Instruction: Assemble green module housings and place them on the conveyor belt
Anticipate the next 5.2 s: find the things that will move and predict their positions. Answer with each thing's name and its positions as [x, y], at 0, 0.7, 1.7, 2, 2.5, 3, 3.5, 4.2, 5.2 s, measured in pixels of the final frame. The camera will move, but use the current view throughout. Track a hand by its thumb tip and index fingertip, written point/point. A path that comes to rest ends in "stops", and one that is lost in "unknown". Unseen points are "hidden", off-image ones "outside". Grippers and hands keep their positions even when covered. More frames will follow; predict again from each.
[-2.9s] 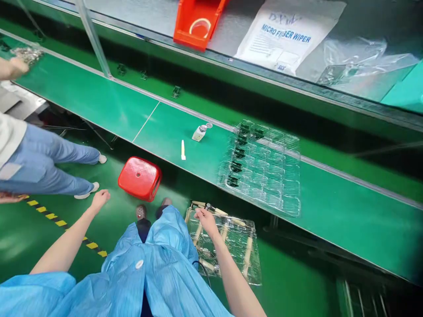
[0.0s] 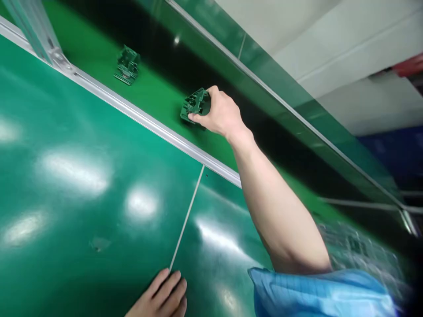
green module housing: [192, 107] [175, 286] [186, 313] outside outside outside outside outside outside
green module housing: [202, 101] outside outside outside outside outside outside outside outside
right hand: [190, 119]/[205, 98] outside/[230, 300] outside/[212, 298] outside/[211, 297] outside/[211, 301] outside outside outside outside

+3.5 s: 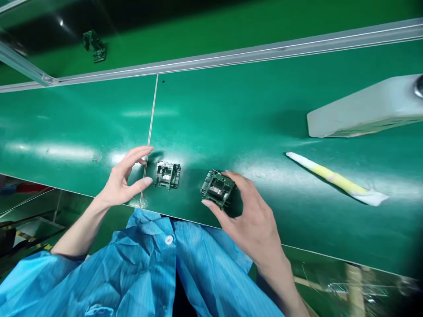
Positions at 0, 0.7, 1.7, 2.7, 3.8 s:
green module housing: [168, 174] [159, 185] [173, 198] [167, 199] [154, 163]
green module housing: [217, 188] [176, 194] [201, 204] [194, 206] [233, 186]
left hand: [156, 183]/[156, 149] [167, 206]/[170, 168] [172, 217]/[178, 173] [167, 224]/[168, 175] [145, 172]/[145, 163]
right hand: [207, 195]/[220, 170] [186, 206]/[177, 170] [186, 215]/[200, 176] [182, 220]/[195, 180] [221, 211]/[210, 228]

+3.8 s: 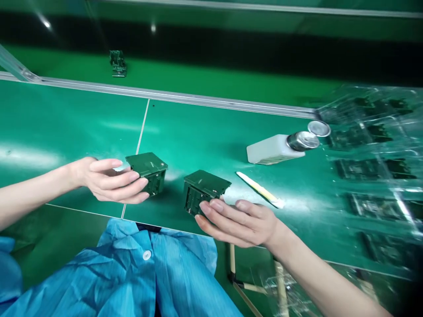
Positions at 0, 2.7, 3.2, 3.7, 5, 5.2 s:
green module housing: [118, 63] [118, 63] [162, 81] [156, 174] [174, 204] [172, 204]
left hand: [132, 180]/[136, 171] [140, 99]/[135, 91] [176, 102]/[178, 82] [167, 192]/[173, 164] [163, 225]/[170, 187] [161, 225]/[168, 183]

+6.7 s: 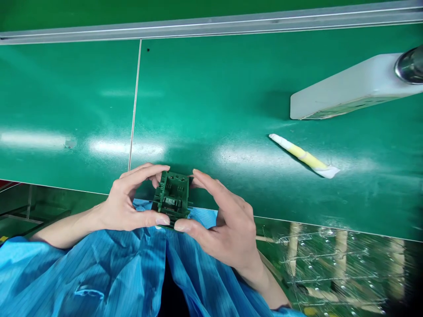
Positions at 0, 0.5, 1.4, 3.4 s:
green module housing: [173, 196] [174, 196] [180, 195] outside
left hand: [167, 219]/[172, 165] [166, 221]/[173, 169] [172, 224]/[172, 154] unknown
right hand: [171, 217]/[189, 170] [174, 213]/[187, 173] [191, 213]/[187, 220] unknown

